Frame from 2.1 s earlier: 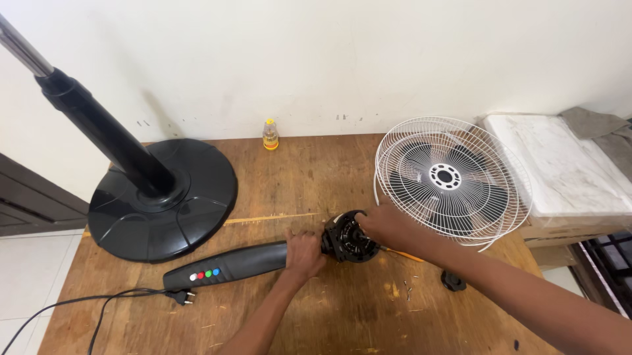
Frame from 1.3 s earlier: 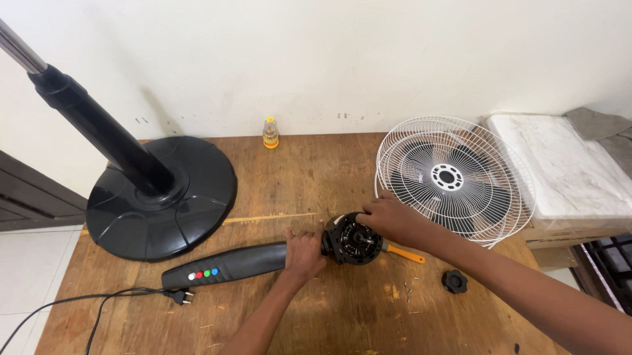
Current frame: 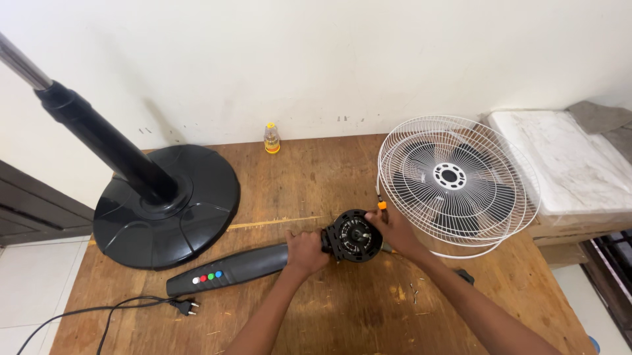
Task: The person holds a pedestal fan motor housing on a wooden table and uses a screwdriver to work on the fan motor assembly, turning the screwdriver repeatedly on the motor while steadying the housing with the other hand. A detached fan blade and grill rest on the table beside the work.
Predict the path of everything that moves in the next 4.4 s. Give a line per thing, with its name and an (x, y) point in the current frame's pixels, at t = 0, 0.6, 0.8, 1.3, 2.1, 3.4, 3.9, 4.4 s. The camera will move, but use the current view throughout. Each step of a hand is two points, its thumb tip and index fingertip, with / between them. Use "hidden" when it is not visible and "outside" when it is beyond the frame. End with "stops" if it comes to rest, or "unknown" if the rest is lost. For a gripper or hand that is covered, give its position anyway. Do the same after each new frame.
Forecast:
orange and black screwdriver: (382, 206) (392, 205) (414, 236) (424, 259) (411, 270) (371, 204) (368, 200) (383, 196)
left hand: (322, 255)/(318, 235) (351, 251)/(323, 204) (341, 252)/(313, 204) (339, 250)/(314, 203) (340, 252)/(312, 203) (343, 262)/(318, 216) stops
right hand: (366, 214)/(377, 220) (381, 209)/(381, 215) (407, 256)/(410, 248) (427, 269)/(422, 260) (419, 284)/(417, 275) (360, 229)/(370, 220) (360, 225)/(371, 214) (366, 210)/(382, 211)

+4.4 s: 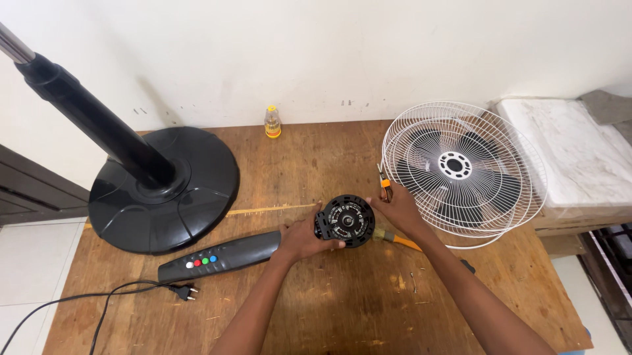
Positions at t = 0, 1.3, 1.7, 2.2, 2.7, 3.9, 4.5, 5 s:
black fan motor housing with control column: (267, 246) (272, 237) stops
orange and black screwdriver: (386, 185) (393, 199) (395, 197) (391, 187) (396, 195) (393, 193) stops
left hand: (345, 249)/(318, 202) (321, 235)/(323, 215) (320, 235)/(323, 217) (326, 233)/(326, 214) (320, 232)/(325, 210) stops
right hand: (368, 200)/(384, 201) (375, 208)/(390, 211) (374, 207)/(390, 208) (392, 200)/(396, 197) (387, 198)/(389, 199) (382, 192)/(387, 196) (378, 192)/(385, 197) (377, 189)/(385, 195)

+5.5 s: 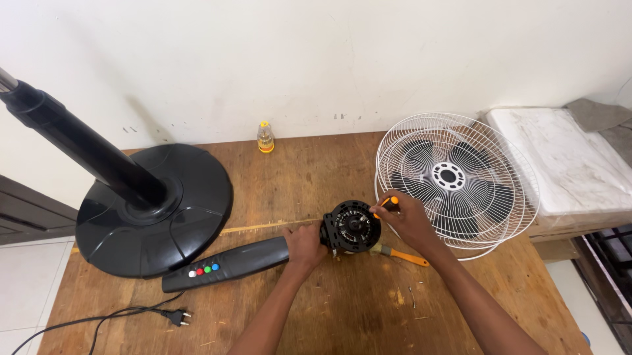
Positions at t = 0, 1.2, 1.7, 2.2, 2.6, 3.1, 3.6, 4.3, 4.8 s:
orange and black screwdriver: (385, 206) (378, 210) (377, 208) (380, 209) (380, 209) (373, 213) (378, 216) (376, 213) (383, 210)
right hand: (372, 210)/(379, 211) (370, 212)/(380, 207) (377, 212)/(383, 204) (378, 209)/(384, 201) (379, 214)/(387, 201) (363, 207)/(372, 202) (374, 202)/(395, 210) (374, 220)/(380, 206) (376, 216)/(383, 214)

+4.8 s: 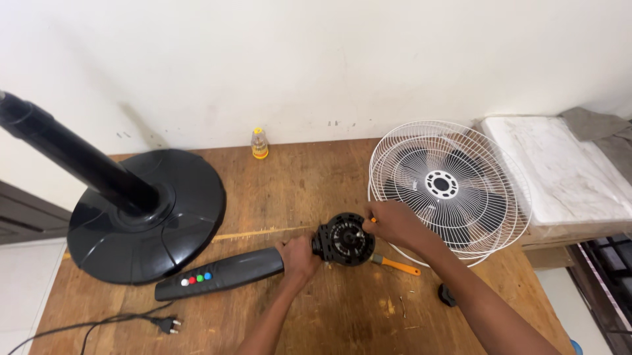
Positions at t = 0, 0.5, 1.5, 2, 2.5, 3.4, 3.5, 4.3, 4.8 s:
orange and black screwdriver: (373, 220) (372, 230) (373, 229) (376, 223) (373, 224) (376, 224) (376, 222) (391, 218) (383, 238)
right hand: (367, 226)/(373, 223) (368, 224)/(380, 220) (372, 230)/(382, 226) (376, 226)/(384, 218) (377, 222)/(381, 221) (375, 226)/(378, 218) (371, 228)/(381, 223) (383, 222)/(384, 221) (364, 240)/(360, 229)

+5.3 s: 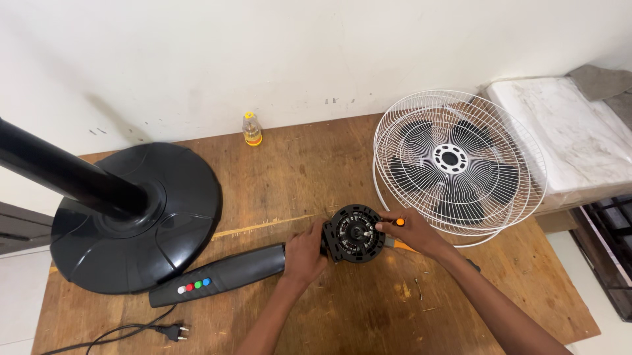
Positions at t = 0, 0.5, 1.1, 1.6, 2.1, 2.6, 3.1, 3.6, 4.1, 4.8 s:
orange and black screwdriver: (396, 222) (396, 223) (398, 206) (387, 210) (387, 210) (389, 212) (388, 212) (387, 212) (384, 213) (385, 218)
left hand: (317, 255)/(325, 224) (317, 252)/(323, 224) (317, 252)/(322, 222) (319, 252)/(323, 224) (318, 251)/(322, 223) (342, 270)/(325, 221) (340, 264)/(325, 223) (341, 265)/(322, 223) (340, 263)/(325, 218) (344, 254)/(325, 213)
right hand: (378, 227)/(376, 215) (377, 229)/(372, 215) (397, 203)/(389, 188) (383, 213)/(377, 200) (384, 213)/(379, 206) (386, 212)/(382, 207) (384, 213)/(380, 206) (383, 213)/(379, 207) (370, 217)/(393, 208) (384, 223)/(388, 208)

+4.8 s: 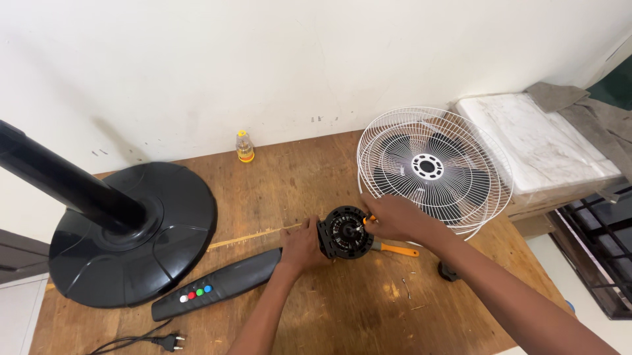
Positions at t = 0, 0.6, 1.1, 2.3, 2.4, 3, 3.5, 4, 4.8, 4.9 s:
orange and black screwdriver: (369, 219) (368, 216) (372, 216) (385, 209) (385, 211) (381, 215) (375, 214) stops
right hand: (368, 223)/(372, 209) (368, 220)/(372, 203) (371, 220)/(373, 201) (379, 215)/(379, 212) (377, 217)/(375, 214) stops

